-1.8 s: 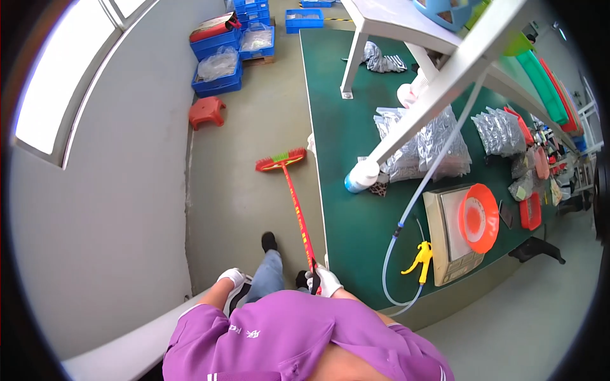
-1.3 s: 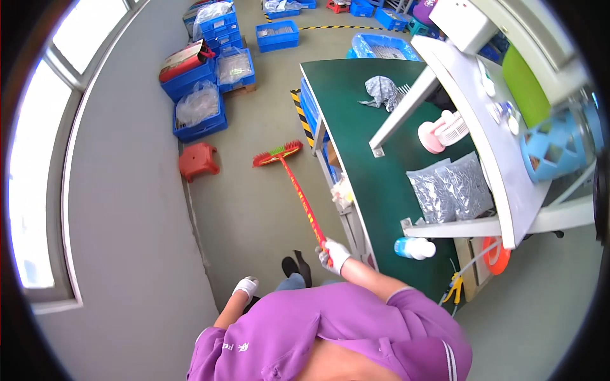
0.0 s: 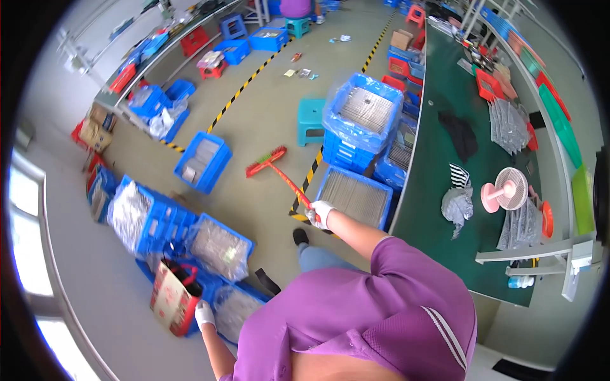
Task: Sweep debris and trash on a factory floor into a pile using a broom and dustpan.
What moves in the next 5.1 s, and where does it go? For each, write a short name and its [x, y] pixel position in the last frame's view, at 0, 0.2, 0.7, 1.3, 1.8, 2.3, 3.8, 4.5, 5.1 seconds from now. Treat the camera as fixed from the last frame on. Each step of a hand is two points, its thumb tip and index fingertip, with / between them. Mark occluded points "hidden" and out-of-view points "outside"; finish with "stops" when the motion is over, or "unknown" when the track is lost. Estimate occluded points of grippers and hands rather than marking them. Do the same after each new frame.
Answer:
red broom with green bristles: [287, 180] [282, 147] [279, 85] [301, 66] [334, 39] [335, 47] [317, 6] [310, 13] [318, 8]
small red and orange drink container: [296, 57] [296, 57] [296, 57] [296, 57] [296, 57] [296, 57] [303, 32] [308, 24] [308, 24]
yellow paper note: [290, 72] [290, 72] [290, 72] [290, 72] [290, 72] [290, 72] [314, 34] [321, 35] [321, 35]
left hand: [206, 301]/[209, 303] [196, 246]/[199, 248] [214, 174]/[213, 177] [209, 88]/[212, 89] [235, 69]/[235, 71] [263, 46]/[260, 50] [319, 21]/[319, 22] [310, 30]/[310, 31] [319, 21]/[316, 21]
right hand: [309, 203]/[307, 207] [295, 171]/[294, 175] [284, 100]/[281, 100] [295, 79]/[300, 82] [326, 52]/[325, 54] [334, 58]/[331, 58] outside outside outside

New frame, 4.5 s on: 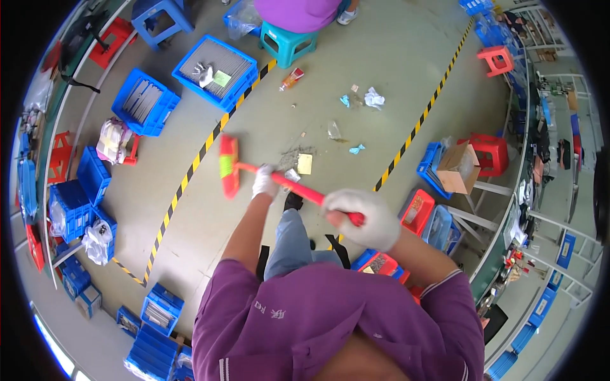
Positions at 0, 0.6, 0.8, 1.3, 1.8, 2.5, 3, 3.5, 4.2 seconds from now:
red broom with green bristles: [284, 182] [325, 113] [363, 105] [359, 107] [393, 130] [402, 146] [365, 210] [440, 111] [402, 75]
small red and orange drink container: [292, 79] [292, 79] [326, 80] [359, 104] stops
left hand: [279, 174]/[278, 173] [316, 115]/[309, 106] [354, 113]/[347, 109] [337, 109]/[332, 111] [366, 134]/[359, 137] [379, 132]/[370, 133] [341, 206]/[334, 208] [413, 111]/[411, 112] [369, 95]/[366, 97]
right hand: [329, 216]/[331, 210] [376, 150]/[379, 148] [430, 138]/[431, 135] [442, 113]/[443, 113] [492, 127]/[498, 124] [497, 183]/[498, 174] [443, 216]/[444, 214] [509, 146]/[512, 140] [471, 60]/[473, 59]

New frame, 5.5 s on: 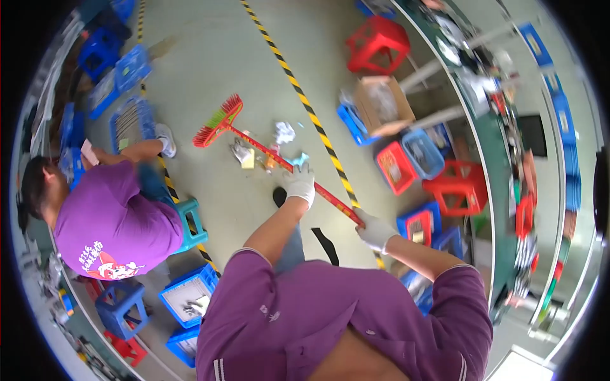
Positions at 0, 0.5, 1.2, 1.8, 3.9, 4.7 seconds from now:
red broom with green bristles: [276, 158] [365, 277] [303, 126] [348, 129] [218, 48] [199, 82]
small red and orange drink container: [273, 158] [273, 158] [235, 55] [161, 13] stops
crumpled white tissue: [284, 132] [284, 132] [252, 63] [212, 19] stops
light blue scrap: [287, 163] [287, 163] [236, 73] [209, 29] stops
left hand: [310, 184]/[310, 171] [195, 296]/[194, 296] [179, 235]/[181, 235] [212, 217]/[212, 221] [223, 78]/[226, 76] [217, 111]/[215, 113]
right hand: [358, 228]/[357, 207] [407, 336]/[404, 327] [345, 188]/[343, 177] [402, 185]/[395, 175] outside [198, 27]/[195, 27]

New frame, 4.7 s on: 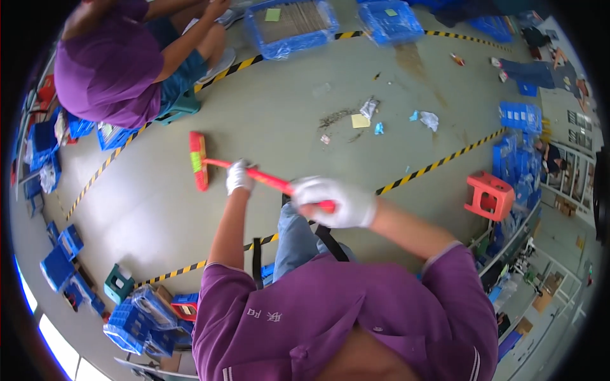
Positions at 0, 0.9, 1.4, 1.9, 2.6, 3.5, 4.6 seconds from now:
red broom with green bristles: [257, 175] [422, 170] [497, 149] [449, 94] [460, 68] outside [476, 51]
left hand: [249, 172]/[246, 169] [385, 167]/[385, 162] [467, 144]/[460, 140] [415, 104]/[411, 103] [422, 72]/[419, 74] outside [451, 62]/[451, 61]
right hand: [299, 220]/[300, 216] [490, 204]/[493, 200] [544, 201]/[546, 198] [514, 113]/[515, 113] [519, 80]/[519, 79] outside [519, 59]/[517, 57]

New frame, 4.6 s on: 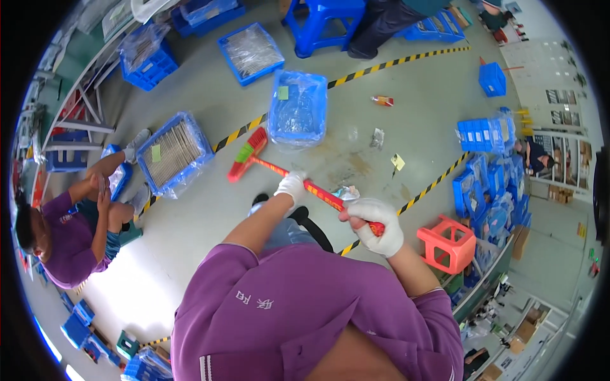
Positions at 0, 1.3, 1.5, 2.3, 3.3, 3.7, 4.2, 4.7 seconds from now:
red broom with green bristles: [311, 188] [416, 206] [396, 162] [379, 141] [321, 112] [335, 112] [334, 133] [286, 108]
blue crate covered in plastic with a green note: [297, 108] [297, 108] [297, 108] [261, 117] [252, 120] [229, 119] [228, 118] [195, 83]
left hand: [308, 184]/[310, 182] [412, 199]/[411, 195] [394, 157]/[397, 153] [373, 157]/[372, 153] [327, 125]/[328, 120] [330, 124]/[330, 120] [323, 149]/[325, 143] [276, 113]/[279, 110]
right hand: [355, 217]/[351, 216] [437, 289]/[431, 290] [404, 241]/[393, 237] [441, 221]/[447, 220] [362, 176]/[353, 171] [415, 189]/[415, 186] [414, 125]/[418, 133] [338, 123]/[337, 122]

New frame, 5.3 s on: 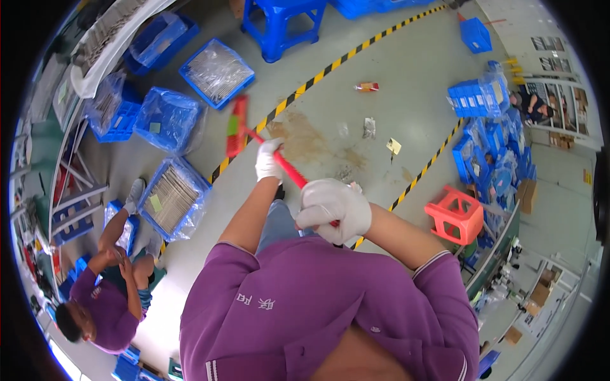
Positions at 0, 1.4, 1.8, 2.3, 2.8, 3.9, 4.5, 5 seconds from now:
red broom with green bristles: [284, 163] [408, 153] [401, 126] [382, 177] [300, 318] [333, 290] [312, 333] [394, 284]
left hand: [278, 140]/[281, 143] [368, 139]/[372, 135] [369, 123]/[371, 121] [353, 219]/[354, 218] [288, 155]/[287, 149] [298, 131]/[294, 125] [257, 177]/[253, 169] [293, 194]/[285, 188]
right hand: [318, 216]/[306, 223] [478, 222]/[461, 217] [464, 145]/[455, 155] [366, 265]/[374, 249] [263, 377]/[271, 371] [296, 334]/[303, 327] [280, 367]/[285, 361] [369, 311]/[373, 304]

